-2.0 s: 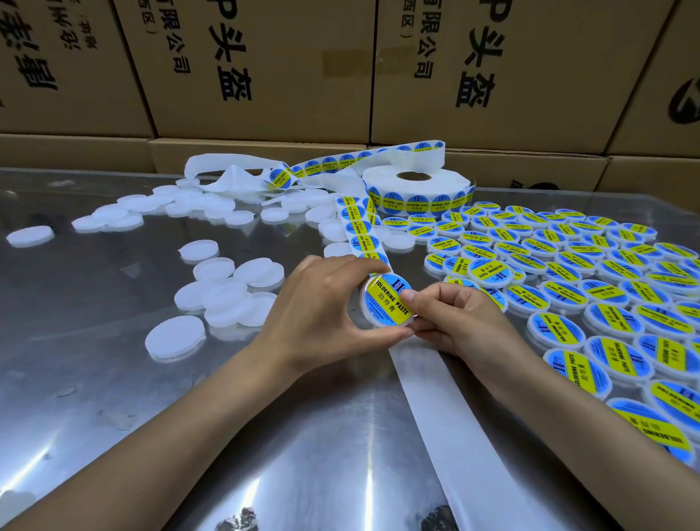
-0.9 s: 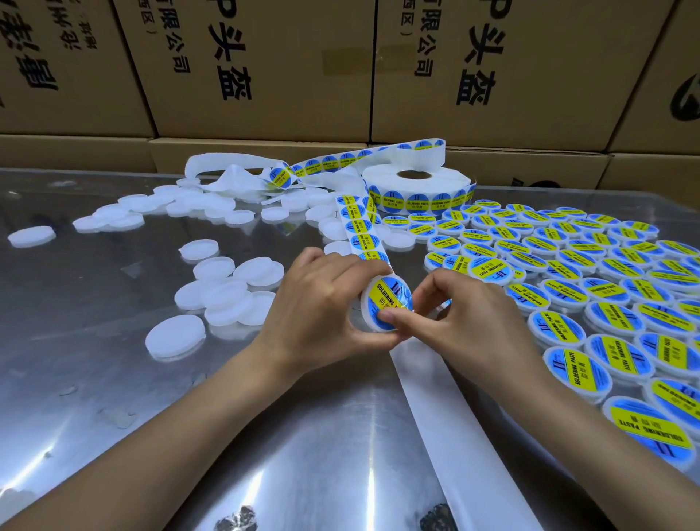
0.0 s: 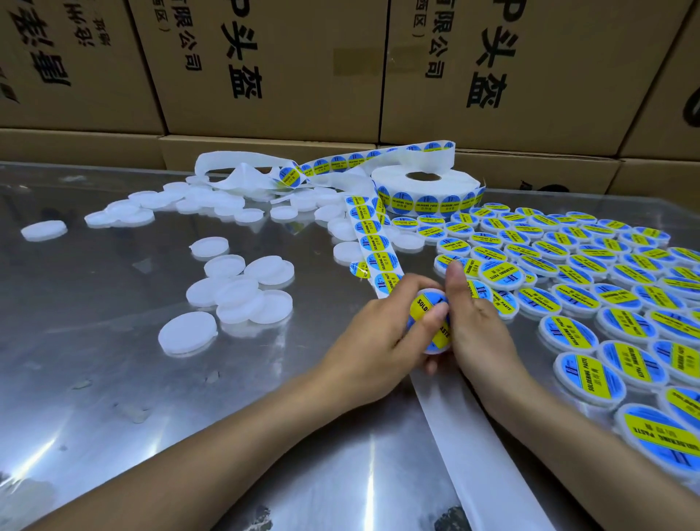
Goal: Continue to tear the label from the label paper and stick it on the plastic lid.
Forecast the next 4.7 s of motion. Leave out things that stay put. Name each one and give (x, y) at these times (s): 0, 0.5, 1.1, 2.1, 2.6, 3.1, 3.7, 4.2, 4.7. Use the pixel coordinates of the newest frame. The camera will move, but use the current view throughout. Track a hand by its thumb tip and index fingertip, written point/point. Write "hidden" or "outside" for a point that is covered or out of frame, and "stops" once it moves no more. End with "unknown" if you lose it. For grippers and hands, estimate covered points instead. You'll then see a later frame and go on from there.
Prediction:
label backing strip: (433, 385) (421, 345) (420, 343) (411, 341) (413, 352) (421, 348) (413, 334) (419, 344) (419, 344)
plastic lid with label: (431, 320) (456, 310) (467, 296) (473, 291) stops
round white plastic lid: (271, 305) (271, 305) (333, 300) (327, 295) stops
round white plastic lid: (240, 309) (240, 309) (300, 301) (257, 306) stops
round blue and yellow label: hidden (406, 311) (406, 311) (406, 311) (407, 323) (402, 312) (396, 252) (431, 314) (431, 303)
left hand: (444, 302)/(444, 302) (409, 290)/(415, 293) (396, 321)/(403, 304) (397, 322)/(390, 286) (409, 328)/(400, 318) (411, 322)/(394, 326) (373, 242)/(375, 256) (413, 284)/(405, 283) (397, 308)/(377, 274)
right hand: (452, 254)/(413, 336) (475, 248)/(460, 315) (471, 286)/(505, 260) (404, 337)/(402, 284) (403, 333)/(397, 303) (407, 329)/(405, 333) (406, 345)/(412, 276) (429, 272)/(395, 322) (433, 292)/(434, 308)

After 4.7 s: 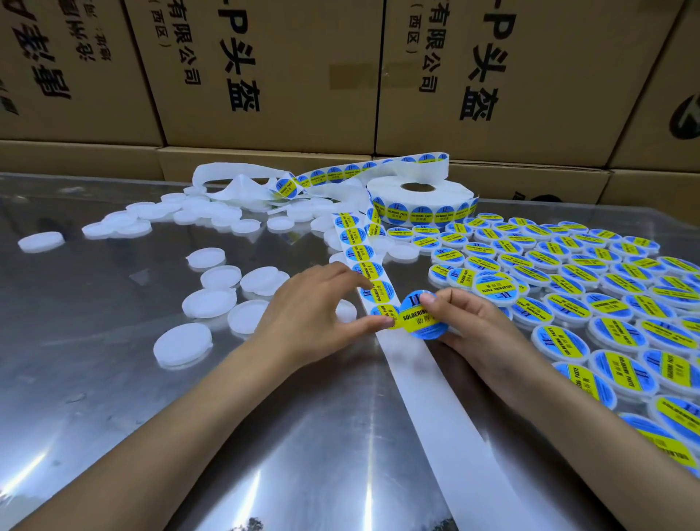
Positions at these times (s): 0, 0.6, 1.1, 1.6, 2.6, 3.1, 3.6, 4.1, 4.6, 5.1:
round white plastic lid: (342, 312) (375, 288) (403, 310) (407, 312) (411, 302) (435, 316) (431, 324) (418, 315) (410, 312) (460, 305)
round blue and yellow label: (421, 315) (421, 293) (412, 306) (410, 309) (411, 300) (436, 315) (431, 324) (418, 315) (410, 312) (460, 303)
left hand: (390, 319)/(371, 285) (387, 288)/(379, 280) (388, 279)/(412, 306) (392, 281)/(417, 307) (388, 273)/(418, 296) (412, 283)/(450, 314) (436, 321)/(451, 331) (412, 295)/(425, 314) (398, 311)/(392, 299) (350, 320)/(308, 300)
right hand: (425, 303)/(426, 318) (433, 292)/(429, 297) (420, 302)/(417, 311) (419, 306)/(418, 316) (411, 301)/(435, 240) (438, 275)/(428, 330) (446, 272)/(430, 339) (432, 278)/(413, 337) (421, 296)/(425, 317) (483, 281)/(506, 268)

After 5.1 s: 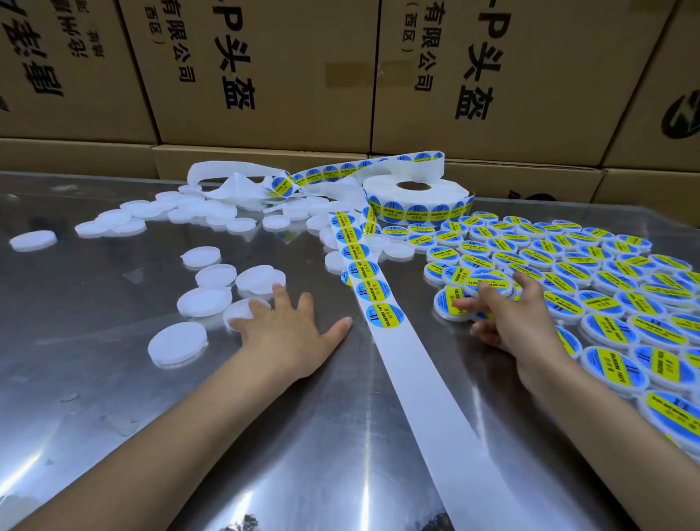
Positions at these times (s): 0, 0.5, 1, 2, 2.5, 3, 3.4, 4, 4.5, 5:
label backing strip: (401, 348) (401, 348) (401, 348) (401, 365) (395, 358) (401, 347) (407, 351) (427, 368) stops
round white plastic lid: (245, 314) hidden hidden hidden hidden (341, 333) hidden hidden hidden (343, 331)
round blue and yellow label: (384, 315) (384, 315) (384, 315) (387, 333) (383, 322) (377, 277) (412, 310) (408, 313) (407, 324) (386, 313)
left hand: (345, 318)/(304, 299) (359, 317)/(348, 292) (355, 300)/(342, 305) (405, 348)/(399, 329) (395, 325)/(393, 320) (367, 271)/(376, 272) (397, 303)/(401, 318) (394, 304)/(388, 334) (399, 323)/(403, 321) (380, 355)/(379, 307)
right hand: (478, 279)/(501, 266) (464, 289)/(464, 266) (437, 306)/(420, 291) (402, 334)/(388, 313) (396, 338)/(388, 311) (409, 332)/(401, 302) (410, 331)/(415, 280) (404, 306)/(392, 334) (402, 301)/(395, 323) (414, 307)/(406, 310)

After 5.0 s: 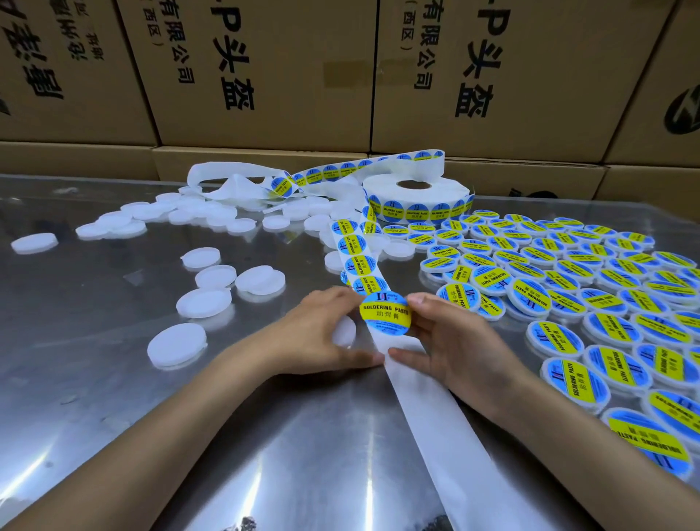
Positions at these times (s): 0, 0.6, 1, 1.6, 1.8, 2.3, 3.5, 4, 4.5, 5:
round white plastic lid: (342, 331) (332, 313) (375, 308) (384, 311) (385, 311) (388, 313) (389, 311) (402, 307) (397, 330) (401, 328)
round blue and yellow label: (385, 313) (396, 297) (392, 301) (387, 311) (387, 311) (390, 313) (391, 311) (402, 306) (397, 329) (401, 328)
left hand: (380, 355)/(379, 307) (358, 327)/(335, 301) (399, 332)/(386, 280) (410, 335)/(394, 281) (410, 335)/(394, 282) (412, 340)/(397, 284) (398, 285)/(407, 270) (415, 309)/(414, 295) (394, 280)/(413, 304) (399, 294)/(416, 309)
right hand: (413, 307)/(404, 310) (420, 299)/(412, 300) (412, 299)/(405, 304) (401, 305)/(403, 316) (401, 305)/(405, 318) (398, 307)/(407, 321) (378, 329)/(376, 339) (405, 293)/(408, 332) (385, 311)/(384, 362) (408, 283)/(430, 357)

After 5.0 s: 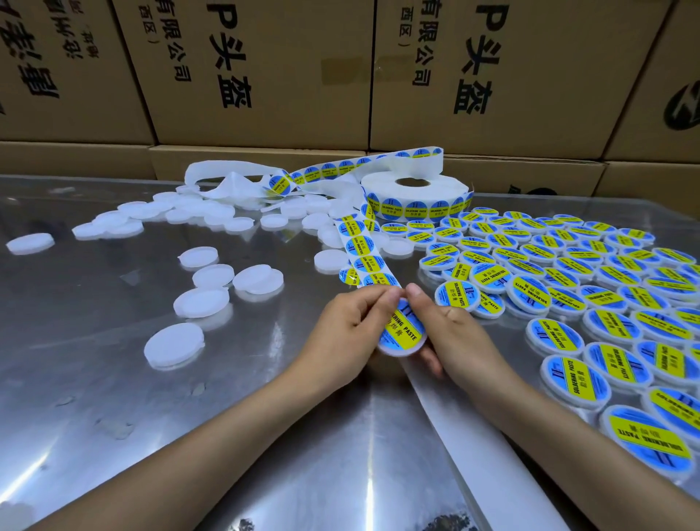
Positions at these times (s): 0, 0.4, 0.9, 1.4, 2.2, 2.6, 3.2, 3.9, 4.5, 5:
label backing strip: (429, 383) (424, 349) (422, 349) (402, 350) (405, 363) (406, 358) (400, 337) (423, 373) stops
round white plastic lid: (399, 326) (452, 272) (523, 288) (541, 299) stops
round white plastic lid: (253, 277) (253, 277) (253, 277) (245, 278) (310, 304) stops
round blue and yellow label: (399, 326) (453, 271) (523, 287) (541, 298) stops
round blue and yellow label: hidden (392, 309) (392, 309) (392, 309) (390, 335) (392, 333) (376, 293) (409, 301) (410, 321) (390, 302)
left hand: (398, 292)/(415, 307) (425, 358)/(425, 332) (415, 356)/(421, 328) (311, 291)/(279, 262) (401, 351)/(397, 326) (401, 337)/(397, 333) (361, 282)/(369, 295) (384, 291)/(403, 327) (397, 308)/(412, 300) (376, 310)/(379, 286)
right hand: (406, 281)/(429, 355) (444, 275)/(440, 284) (463, 284)/(487, 266) (407, 328)/(388, 306) (401, 327)/(388, 305) (398, 314)/(392, 304) (392, 341)/(403, 271) (404, 297)/(398, 324) (398, 301)/(390, 321) (413, 290)/(401, 294)

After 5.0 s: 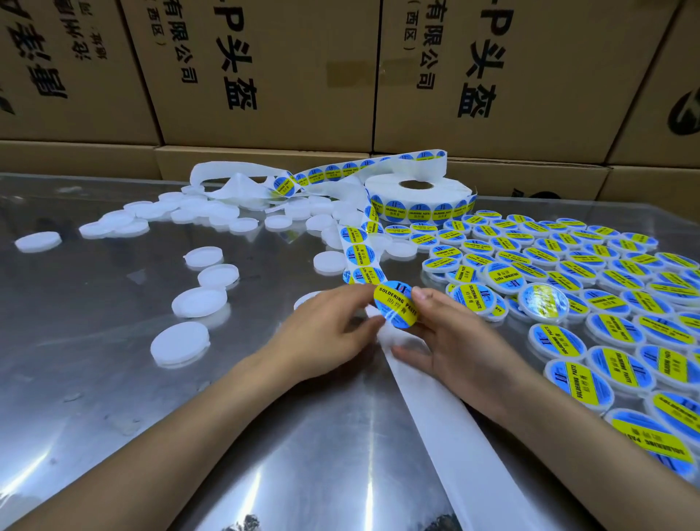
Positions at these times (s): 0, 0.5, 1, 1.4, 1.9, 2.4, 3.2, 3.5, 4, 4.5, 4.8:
label backing strip: (407, 359) (407, 359) (407, 359) (407, 359) (407, 359) (407, 359) (407, 359) (407, 359) (407, 359) (423, 347) (417, 346)
round white plastic lid: (310, 301) (322, 302) (386, 302) (392, 304) (397, 306) (397, 310) (419, 315) (424, 319) (415, 307) (465, 294) (465, 293)
round blue and yellow label: (396, 303) (401, 296) (398, 300) (395, 303) (398, 305) (399, 309) (415, 313) (420, 318) (412, 306) (463, 293) (464, 292)
left hand: (380, 311)/(383, 287) (340, 309)/(313, 280) (399, 331)/(398, 270) (411, 333)/(400, 271) (417, 336)/(406, 274) (409, 333)/(400, 278) (427, 354)/(423, 289) (445, 362)/(430, 290) (425, 329)/(412, 275) (421, 359)/(412, 311) (420, 359)/(412, 314)
right hand: (417, 291)/(405, 295) (422, 292)/(412, 293) (414, 301)/(411, 306) (408, 303)/(413, 314) (409, 305)/(411, 316) (399, 302)/(407, 319) (374, 319)/(393, 335) (395, 283)/(401, 334) (419, 272)/(412, 327) (458, 285)/(455, 289) (462, 286)/(468, 282)

